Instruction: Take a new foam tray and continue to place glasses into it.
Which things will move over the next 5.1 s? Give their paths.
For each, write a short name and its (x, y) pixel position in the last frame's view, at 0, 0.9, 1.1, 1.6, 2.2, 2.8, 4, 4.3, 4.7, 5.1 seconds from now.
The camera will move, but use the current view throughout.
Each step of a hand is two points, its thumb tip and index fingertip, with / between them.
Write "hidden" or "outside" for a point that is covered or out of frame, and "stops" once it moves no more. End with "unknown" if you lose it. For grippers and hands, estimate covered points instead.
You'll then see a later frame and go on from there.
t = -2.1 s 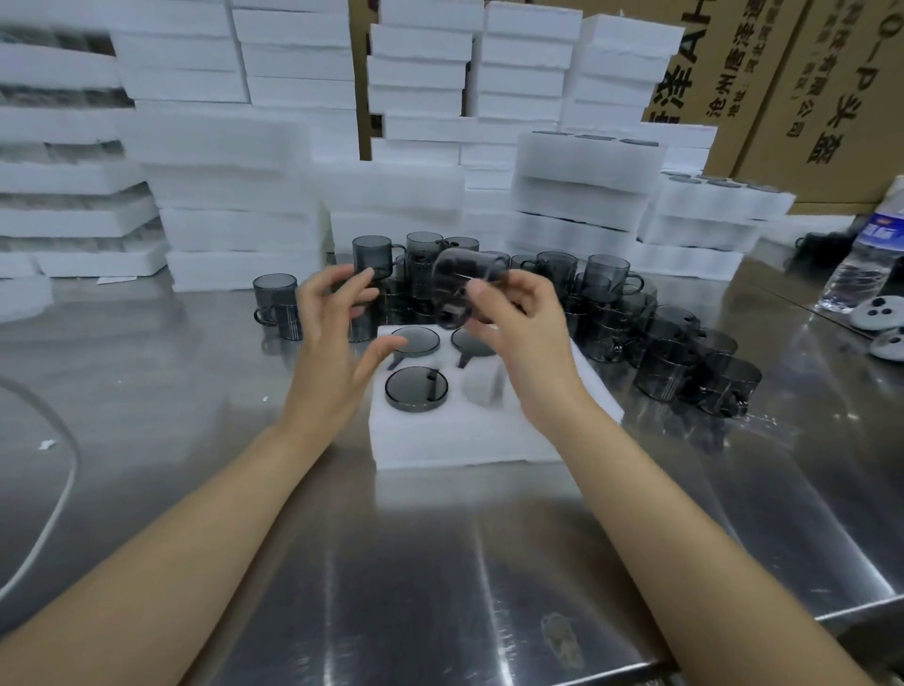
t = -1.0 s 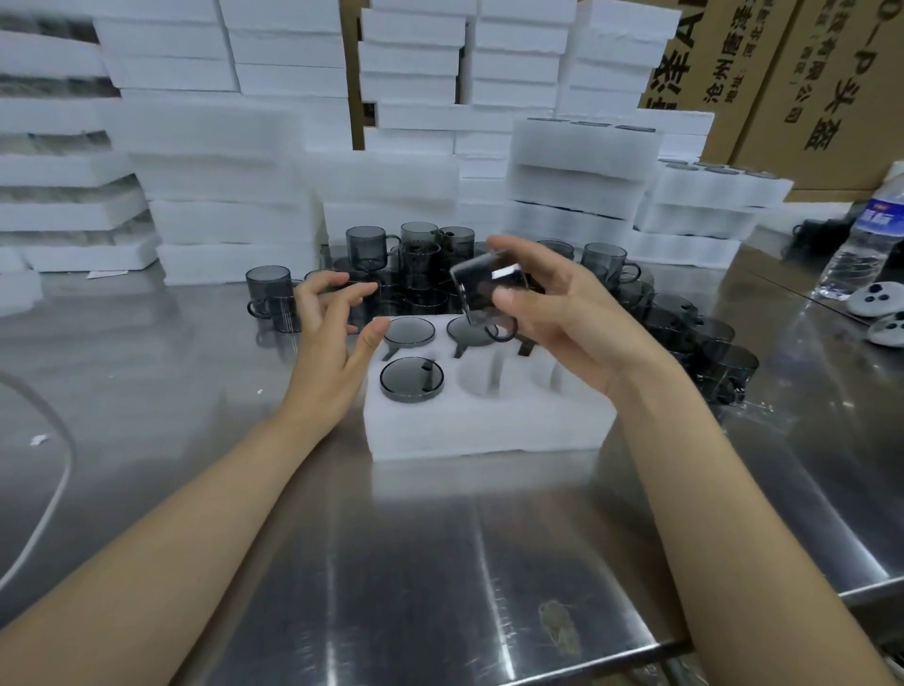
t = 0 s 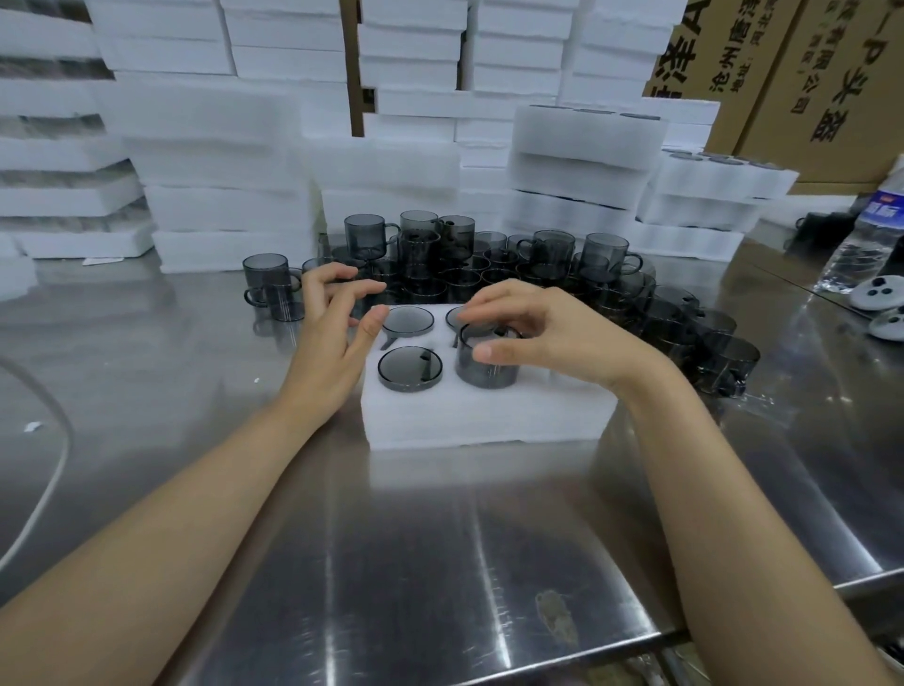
smoky gray glass mug: hidden hidden hidden (569, 292) (556, 254) (565, 266) (552, 337) (552, 345) (549, 364) (550, 364)
left hand: (378, 305)/(382, 286) (377, 305)/(388, 300) (374, 305)/(388, 302) (377, 309)/(394, 307) (386, 328)/(406, 316) (378, 328)/(405, 297) (369, 328)/(384, 292) (373, 329)/(388, 295) (375, 329)/(393, 301) (375, 329)/(394, 301)
right hand: (473, 352)/(456, 317) (564, 267)/(553, 271) (560, 268)/(547, 272) (565, 288)/(549, 276) (567, 276)/(564, 266) (590, 231)/(553, 243) (505, 334)/(534, 316) (499, 355)/(541, 324) (506, 308)/(511, 300) (517, 322)/(511, 310)

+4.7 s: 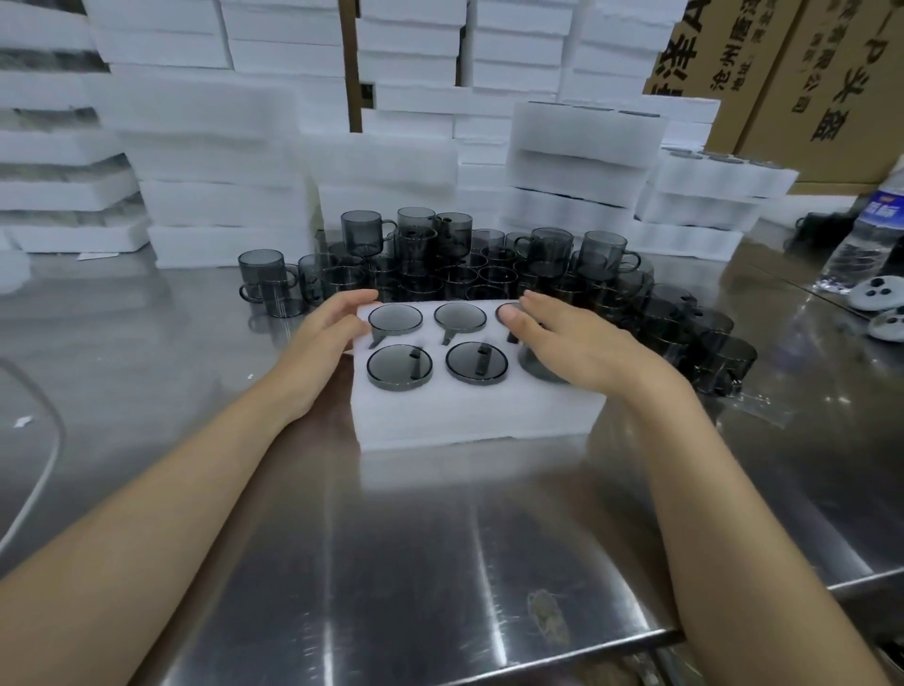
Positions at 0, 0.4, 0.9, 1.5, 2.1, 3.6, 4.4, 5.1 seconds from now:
white foam tray: (476, 373) (476, 373) (476, 373) (476, 373) (476, 373) (449, 346) (476, 281) (444, 269)
smoky gray glass mug: (476, 362) (476, 362) (476, 362) (476, 362) (476, 362) (447, 349) (476, 313) (437, 308)
smoky gray glass mug: (545, 362) (546, 363) (554, 357) (555, 358) (559, 364) (530, 336) (554, 319) (518, 316)
left hand: (370, 326)/(389, 298) (370, 326)/(389, 298) (370, 323)/(391, 297) (368, 320)/(390, 297) (376, 321)/(395, 300) (318, 287)/(329, 270) (399, 315)/(402, 295) (346, 271)/(381, 267)
right hand: (501, 305)/(507, 297) (513, 320)/(508, 307) (533, 297)/(525, 317) (535, 291)/(574, 326) (536, 288)/(568, 330) (526, 301)/(532, 292) (519, 323)/(546, 242) (528, 282)/(558, 219)

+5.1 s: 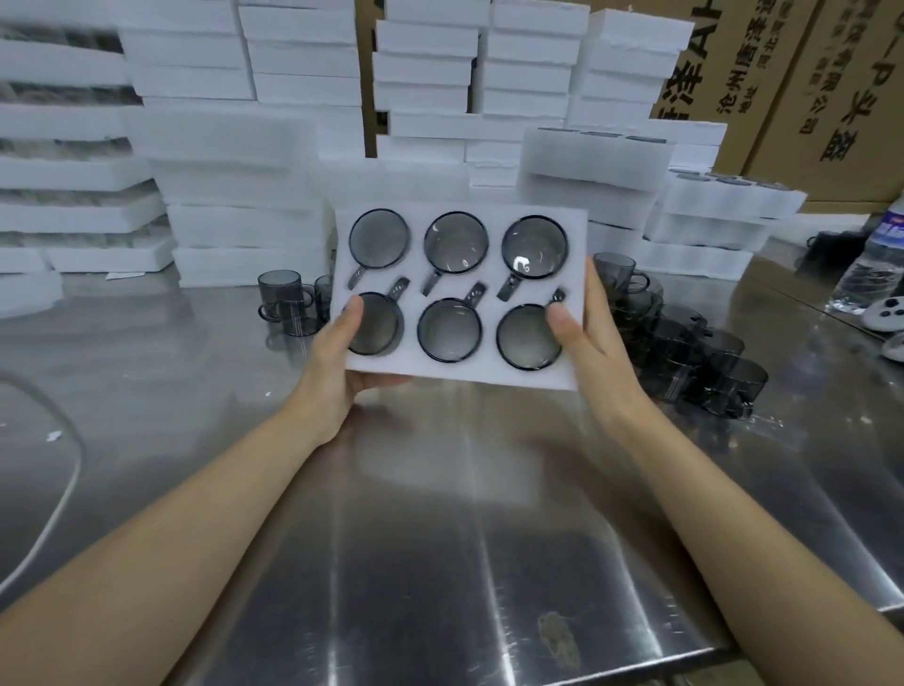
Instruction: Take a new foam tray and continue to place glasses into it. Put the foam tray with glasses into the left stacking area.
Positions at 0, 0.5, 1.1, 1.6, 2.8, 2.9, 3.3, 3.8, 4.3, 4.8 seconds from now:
white foam tray: (456, 293) (103, 281) (190, 304) (203, 306) stops
white foam tray: (395, 181) (395, 181) (395, 181) (395, 181) (395, 181) (390, 182) (390, 121) (415, 397) (427, 412) (467, 390)
smoky gray glass mug: (449, 330) (158, 261) (239, 278) (248, 281) stops
smoky gray glass mug: (528, 337) (183, 224) (256, 263) stops
smoky gray glass mug: hidden (492, 332) (492, 332) (492, 332) (492, 332) (492, 332) (492, 332) (492, 332) (538, 316) (547, 233)
left hand: (362, 295)/(396, 291) (123, 327)/(87, 375) (220, 307)/(128, 339) (407, 344)/(399, 379) (415, 354)/(398, 377) (416, 354)/(399, 375) (409, 350)/(392, 377) (334, 324)/(333, 320) (346, 349)/(361, 309) (371, 334)/(379, 316)
right hand: (539, 306)/(567, 245) (543, 317)/(548, 264) (524, 343)/(517, 296) (513, 360)/(491, 335) (427, 206)/(412, 159) (429, 208)/(414, 161) (428, 177)/(413, 151) (469, 429)/(462, 370) (527, 330)/(519, 301) (558, 242)/(563, 239)

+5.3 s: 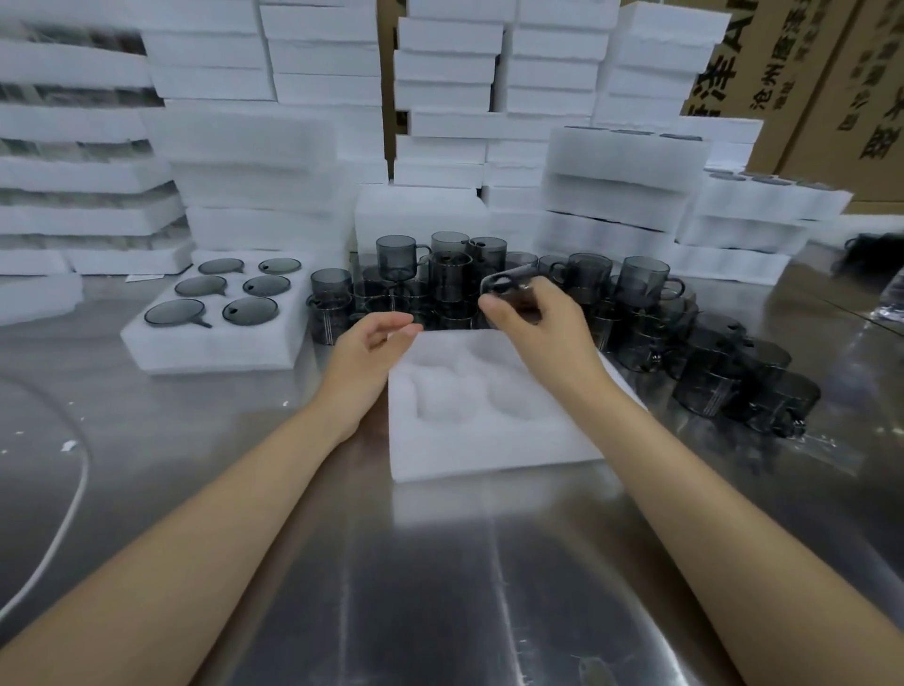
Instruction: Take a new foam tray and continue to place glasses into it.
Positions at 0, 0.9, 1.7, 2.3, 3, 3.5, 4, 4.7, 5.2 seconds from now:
smoky gray glass mug: (511, 289) (471, 320) (431, 333) (429, 349) stops
smoky gray glass mug: (643, 342) (643, 342) (643, 342) (643, 342) (640, 335) (644, 334) (540, 288) (531, 286) (524, 293)
left hand: (418, 325)/(415, 319) (415, 325)/(418, 320) (398, 300)/(429, 326) (412, 337)/(432, 320) stops
right hand: (483, 296)/(501, 310) (490, 309)/(483, 333) (436, 346)/(432, 338) (430, 357)/(414, 345) (646, 338)/(639, 307) (641, 329)/(626, 327) (567, 279)/(559, 282) (522, 305)/(541, 264) (511, 340)/(536, 265)

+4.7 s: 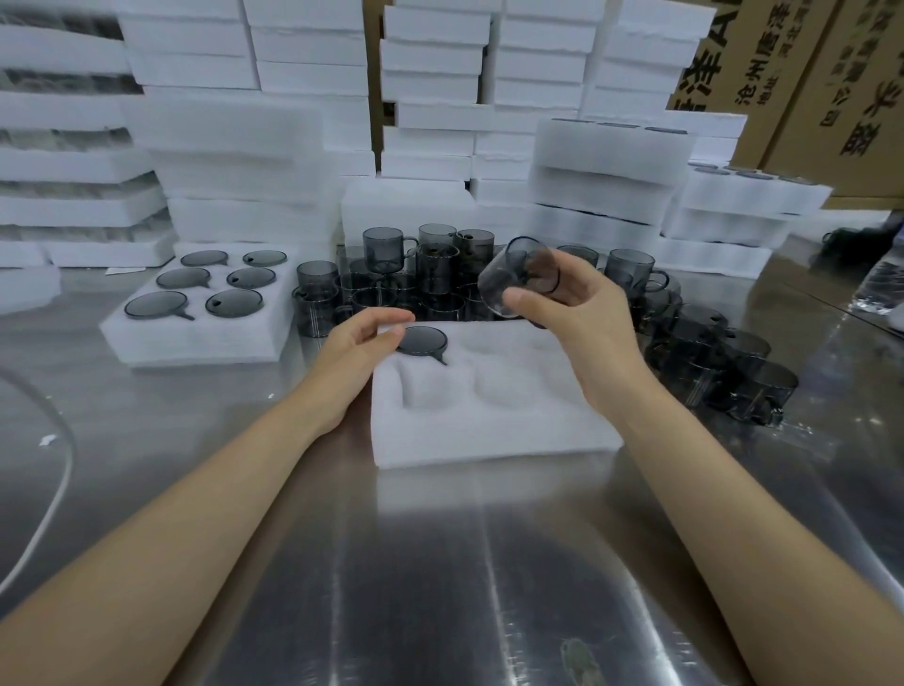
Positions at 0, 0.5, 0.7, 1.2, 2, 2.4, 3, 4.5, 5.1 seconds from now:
smoky gray glass mug: (516, 276) (508, 283) (503, 286) (481, 324) (482, 339) stops
smoky gray glass mug: (316, 314) (316, 314) (316, 314) (316, 314) (318, 312) (322, 314) (421, 282) (561, 286) (554, 318)
left hand: (401, 328)/(416, 315) (402, 329)/(415, 314) (402, 329)/(415, 315) (386, 315)/(397, 307) (332, 338)/(328, 294) (323, 327)/(321, 302) (437, 325)/(417, 332) (399, 346)/(404, 306) (399, 345)/(407, 309)
right hand: (507, 296)/(526, 255) (497, 331)/(521, 256) (492, 311)/(526, 248) (485, 322)/(479, 287) (472, 364)/(476, 326) (473, 360)/(475, 329) (487, 320)/(477, 245) (575, 249)/(571, 268) (533, 304)/(573, 277)

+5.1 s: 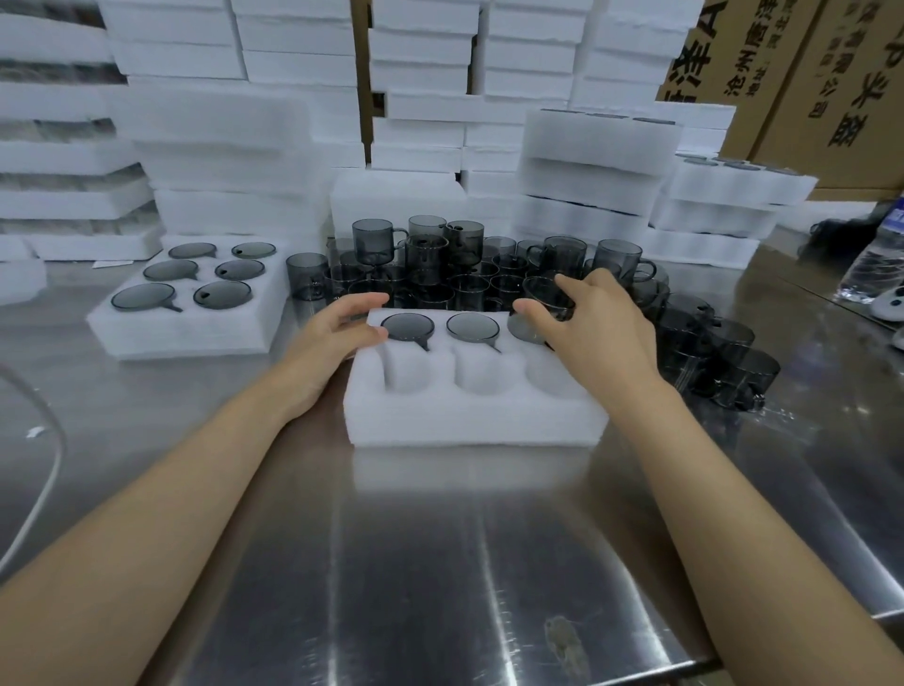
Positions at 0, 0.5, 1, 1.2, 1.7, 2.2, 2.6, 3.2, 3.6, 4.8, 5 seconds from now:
white foam tray: (479, 376) (479, 376) (479, 376) (479, 376) (494, 365) stops
smoky gray glass mug: (541, 307) (536, 322) (536, 330) (536, 330) (538, 315) stops
smoky gray glass mug: (360, 306) (360, 306) (349, 309) (351, 308) (346, 295) (429, 280) (459, 309) (485, 270) (482, 273) (420, 297) (443, 290)
left hand: (388, 335)/(396, 299) (359, 317)/(359, 287) (364, 315)/(364, 293) (349, 332)/(350, 297) (348, 313)/(342, 291) (385, 312)/(404, 286) (394, 309)/(385, 238) (378, 307)/(375, 254) (377, 307)/(376, 259) (375, 312)/(396, 304) (390, 317)/(406, 307)
right hand: (520, 293)/(561, 267) (513, 321)/(545, 293) (522, 341)/(532, 306) (522, 346)/(508, 306) (542, 316)/(538, 295) (463, 321)/(454, 241) (437, 335)/(464, 266) (488, 298)/(500, 259) (505, 279)/(485, 265) (432, 334)/(436, 257) (444, 331)/(459, 261)

